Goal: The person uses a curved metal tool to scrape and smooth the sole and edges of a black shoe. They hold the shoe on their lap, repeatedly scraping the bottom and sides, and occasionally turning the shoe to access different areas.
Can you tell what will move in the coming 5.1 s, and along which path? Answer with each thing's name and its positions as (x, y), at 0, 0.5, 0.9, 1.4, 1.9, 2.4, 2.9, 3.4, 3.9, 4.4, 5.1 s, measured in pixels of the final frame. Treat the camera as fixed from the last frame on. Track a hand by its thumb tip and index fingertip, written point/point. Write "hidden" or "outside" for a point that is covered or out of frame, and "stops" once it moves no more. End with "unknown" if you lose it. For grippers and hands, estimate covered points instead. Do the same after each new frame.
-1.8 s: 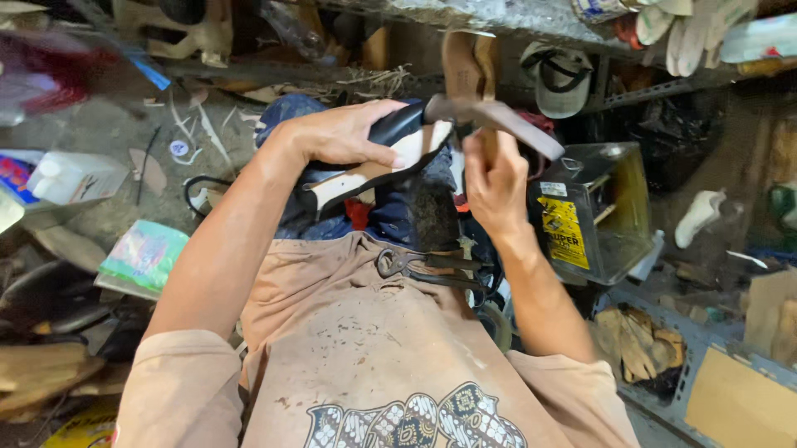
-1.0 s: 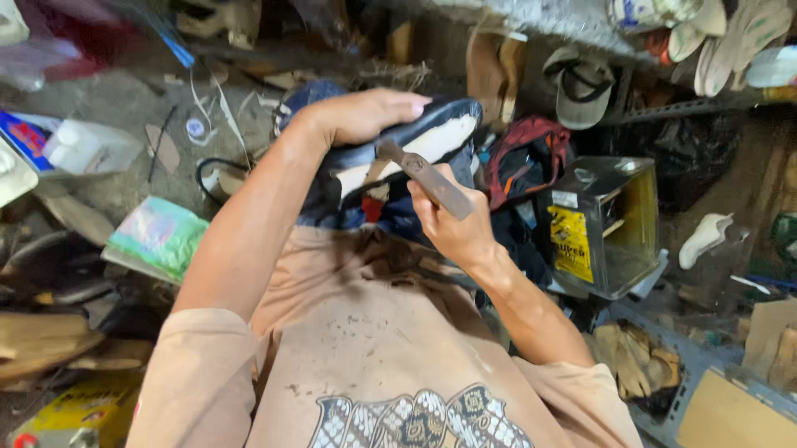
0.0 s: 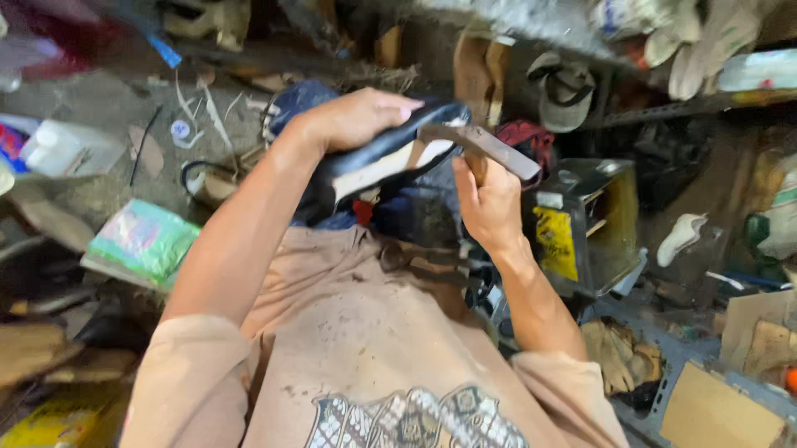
black leather shoe on a wooden last: (389, 152) (396, 161) (396, 169) (387, 153) (398, 184) (441, 223) (429, 235) (405, 133) (398, 131) (402, 130) (410, 130)
curved-head hammer with wooden handle: (479, 144) (518, 141) (475, 113) (564, 13) (557, 15) (594, 60) stops
metal pincers with dark handles: (421, 264) (421, 264) (421, 264) (421, 264) (421, 264) (421, 264) (432, 253) (446, 220) (412, 231) (383, 204) (386, 194)
left hand: (411, 117)/(425, 114) (397, 123)/(402, 138) (401, 132)/(397, 144) (351, 214)/(322, 147) (382, 249)/(350, 198) (426, 272)/(411, 209) (427, 276)/(385, 250) (363, 179)/(331, 136) (356, 172)/(352, 135) (355, 173)/(362, 140) (355, 195)/(362, 142)
right hand: (459, 166)/(460, 164) (506, 167)/(504, 158) (458, 144)/(470, 147) (562, 36)/(571, 19) (518, 82)/(523, 53) (463, 221)/(460, 206) (435, 258)/(441, 249) (441, 245)/(421, 259) (412, 244)/(402, 241) (396, 224)/(387, 210) (414, 220)/(412, 201)

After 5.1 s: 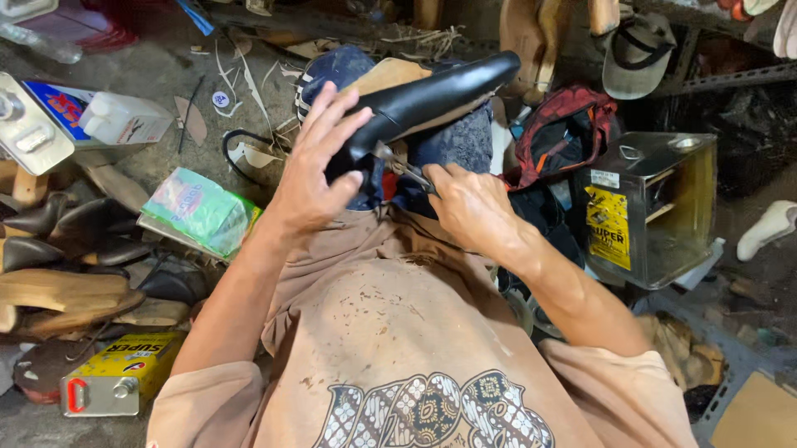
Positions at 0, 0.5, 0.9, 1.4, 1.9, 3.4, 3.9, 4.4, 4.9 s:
black leather shoe on a wooden last: (421, 100) (422, 95) (426, 100) (436, 113) (439, 131) (430, 127) (419, 138) (417, 152) (401, 167)
curved-head hammer with wooden handle: (603, 15) (603, 15) (603, 15) (603, 15) hidden (407, 143) (445, 159) (447, 195) (422, 143)
metal pincers with dark handles: (408, 171) (419, 154) (416, 162) (440, 257) stops
left hand: (362, 171)/(369, 114) (365, 131)/(368, 96) (381, 134)/(375, 93) (395, 130)/(382, 93) (390, 127)/(383, 99) (324, 121)/(379, 106) (324, 117)/(356, 82) (325, 146)/(351, 105) (330, 172)/(353, 138)
right hand: (433, 199)/(433, 178) (436, 179)/(440, 164) (433, 186)/(434, 178) (491, 197)/(481, 181) unknown

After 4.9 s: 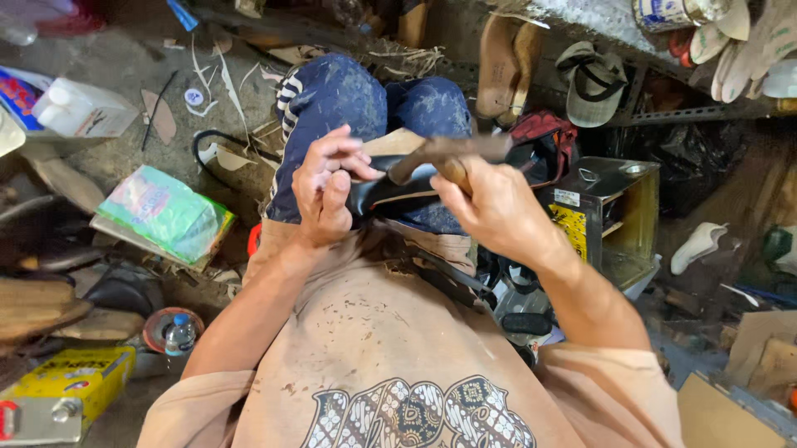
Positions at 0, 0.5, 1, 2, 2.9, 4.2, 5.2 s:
black leather shoe on a wooden last: (405, 177) (409, 187) (405, 147) (418, 129) (431, 127) (377, 166) (371, 136)
curved-head hammer with wooden handle: (448, 156) (539, 130) (606, 228) (531, 209) (627, 106) (660, 27) (660, 27)
metal pincers with dark handles: (431, 265) (431, 265) (431, 265) (431, 265) (431, 265) (426, 265) (489, 221)
left hand: (338, 179)/(357, 147) (372, 205)/(333, 135) (379, 191)/(356, 134) (407, 177)/(390, 123) (430, 161)/(418, 131) (329, 121)/(405, 110) (324, 92)/(388, 89)
right hand: (443, 181)/(446, 181) (506, 155)/(499, 168) (573, 214)/(543, 236) (477, 221)/(476, 206) (536, 144)/(533, 154) (445, 269)/(448, 265) (470, 230)/(452, 229)

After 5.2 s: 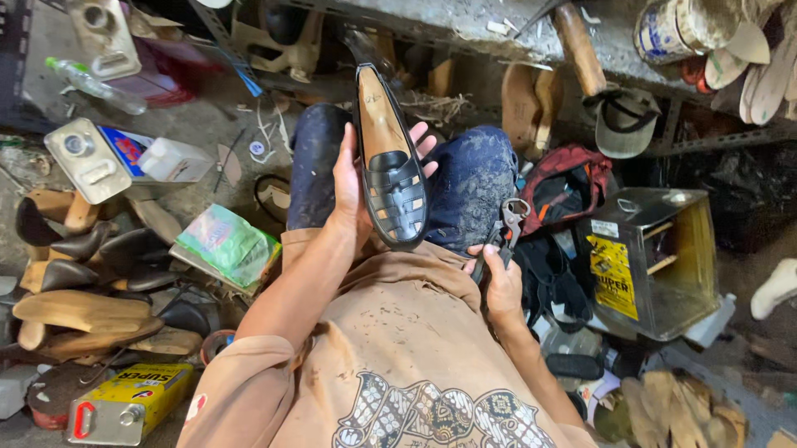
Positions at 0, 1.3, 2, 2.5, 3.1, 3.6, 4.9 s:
black leather shoe on a wooden last: (389, 159) (419, 191) (457, 183) (459, 184) (462, 178) (473, 186) (454, 207)
metal pincers with dark handles: (503, 236) (523, 209) (498, 206) (509, 200) (507, 223) (500, 229) (504, 238)
left hand: (350, 126)/(402, 121) (434, 198)/(407, 139) (459, 193)/(451, 153) (456, 210)/(462, 146) (459, 181)/(459, 141) (463, 193)/(470, 154) (468, 143)/(467, 166)
right hand: (489, 247)/(472, 248) (501, 235)/(492, 242) (507, 231)/(500, 210) (516, 225)/(498, 235) (508, 249)/(507, 254) (498, 255)/(469, 254) (504, 265)/(483, 271)

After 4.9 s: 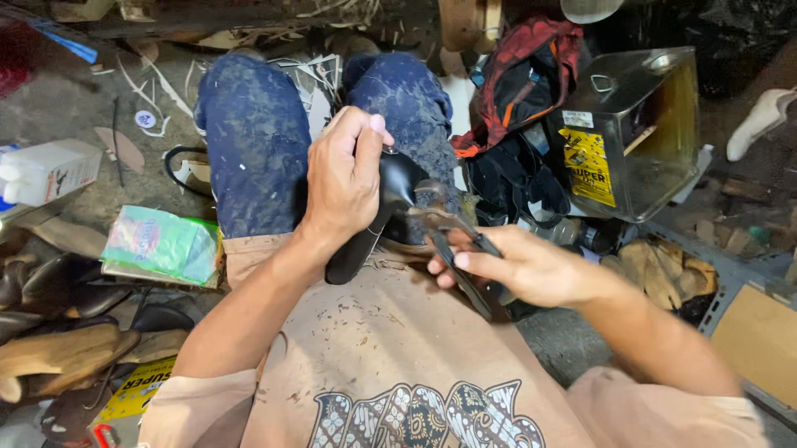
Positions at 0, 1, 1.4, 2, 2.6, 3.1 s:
black leather shoe on a wooden last: (380, 209) (362, 208) (349, 205) (357, 184) stops
metal pincers with dark handles: (451, 236) (422, 214) (409, 212) (408, 218) (400, 233) (402, 203)
left hand: (376, 119)/(386, 144) (350, 112)/(364, 138) (339, 107)/(356, 132) (373, 190)/(352, 151) (353, 179)/(356, 134) (353, 178)/(358, 131)
right hand: (458, 257)/(437, 261) (438, 247)/(436, 255) (413, 237)/(411, 220) (426, 244)/(424, 224) (420, 254)/(419, 246) (433, 224)/(423, 203)

